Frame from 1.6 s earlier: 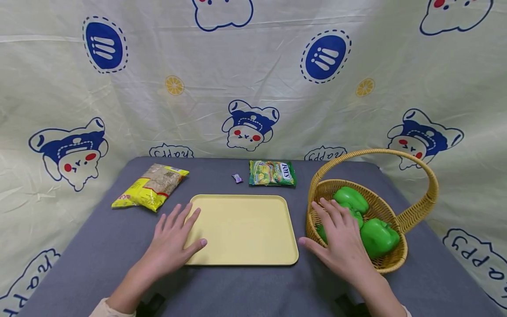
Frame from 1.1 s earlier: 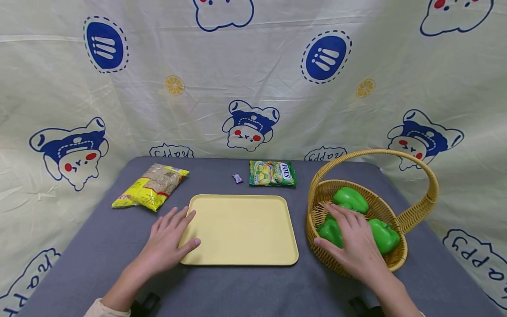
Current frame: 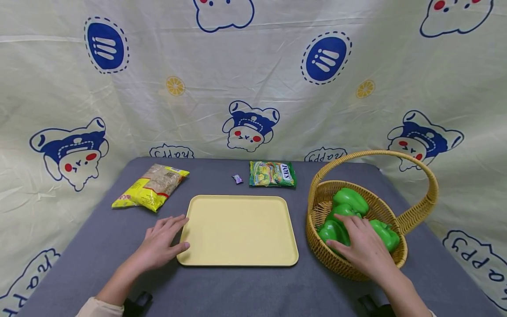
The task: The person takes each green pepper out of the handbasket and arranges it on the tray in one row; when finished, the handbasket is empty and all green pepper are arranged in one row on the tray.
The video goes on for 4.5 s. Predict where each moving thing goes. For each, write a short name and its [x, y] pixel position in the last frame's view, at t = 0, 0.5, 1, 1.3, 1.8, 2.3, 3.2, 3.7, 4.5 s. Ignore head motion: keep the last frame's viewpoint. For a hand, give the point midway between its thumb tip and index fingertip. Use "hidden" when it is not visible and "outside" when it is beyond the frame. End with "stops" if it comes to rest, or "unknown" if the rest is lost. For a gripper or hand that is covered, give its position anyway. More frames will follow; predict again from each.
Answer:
green bell pepper: [331, 233] [331, 233] [331, 233] [331, 233] [332, 234] [332, 234] [333, 235] [336, 231] [325, 222]
right hand: [337, 226] [338, 230] [338, 231] [337, 230] [336, 230] [337, 231] [340, 233] [343, 225] [335, 216]

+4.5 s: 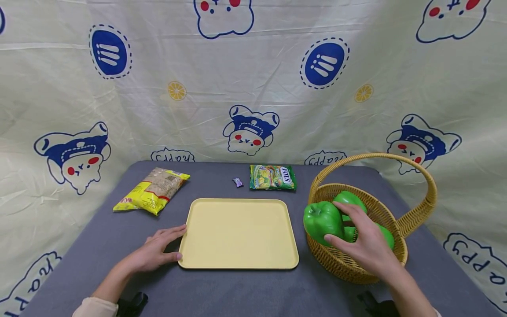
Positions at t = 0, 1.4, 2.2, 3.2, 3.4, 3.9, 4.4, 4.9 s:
green bell pepper: [323, 222] [271, 215] [246, 215] [221, 220] [218, 221] [211, 223] [201, 226] [195, 225]
right hand: [335, 218] [286, 212] [260, 213] [237, 218] [234, 218] [227, 220] [217, 222] [211, 222]

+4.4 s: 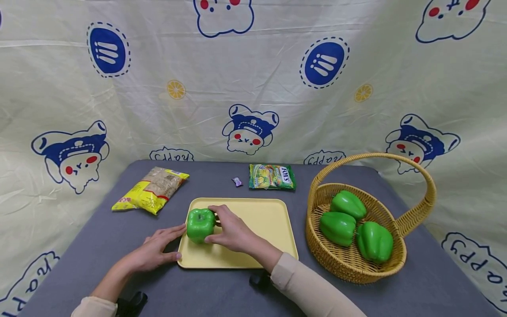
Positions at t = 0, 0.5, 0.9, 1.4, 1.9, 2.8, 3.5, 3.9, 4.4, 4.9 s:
right hand: [217, 221] [210, 222] [210, 222] [221, 221] [236, 222] [273, 222] [304, 222] [319, 218] [337, 217] [345, 216]

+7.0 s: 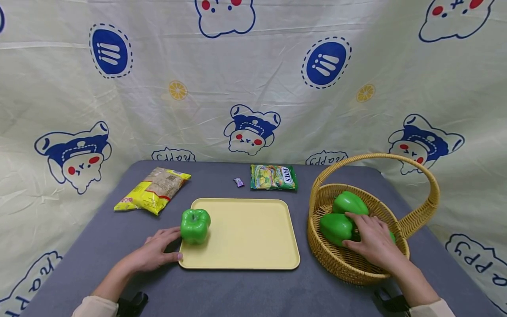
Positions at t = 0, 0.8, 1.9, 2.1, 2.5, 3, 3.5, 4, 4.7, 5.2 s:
green bell pepper: [337, 229] [331, 229] [330, 227] [330, 227] [334, 221] [331, 219] [311, 223] [286, 223] [263, 222] [249, 223]
right hand: [351, 225] [341, 224] [339, 223] [339, 222] [344, 217] [340, 216] [322, 221] [298, 222] [274, 221] [261, 220]

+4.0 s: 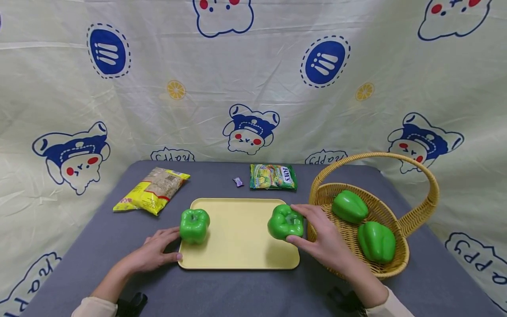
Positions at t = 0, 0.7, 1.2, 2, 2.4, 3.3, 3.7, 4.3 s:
green bell pepper: [285, 223] [262, 222] [248, 223] [232, 226] [227, 227] [221, 227] stops
right hand: [297, 222] [273, 221] [260, 220] [244, 220] [237, 222] [231, 221] [232, 221] [243, 216]

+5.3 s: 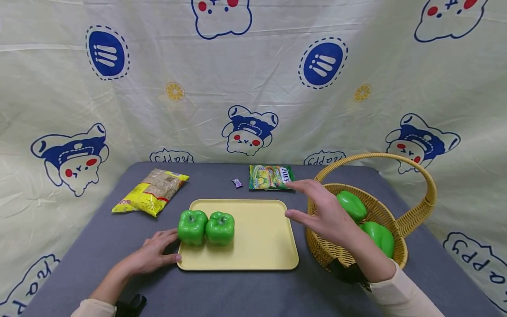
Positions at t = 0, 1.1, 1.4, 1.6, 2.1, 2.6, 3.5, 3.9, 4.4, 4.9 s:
green bell pepper: [352, 205] [352, 205] [352, 205] [352, 205] [343, 206] [343, 207] [343, 208] [340, 212] [337, 217] [335, 219]
right hand: [295, 199] [336, 190] [338, 186] [339, 185] [339, 190] [340, 194] [342, 197] [338, 201] [335, 207] [333, 210]

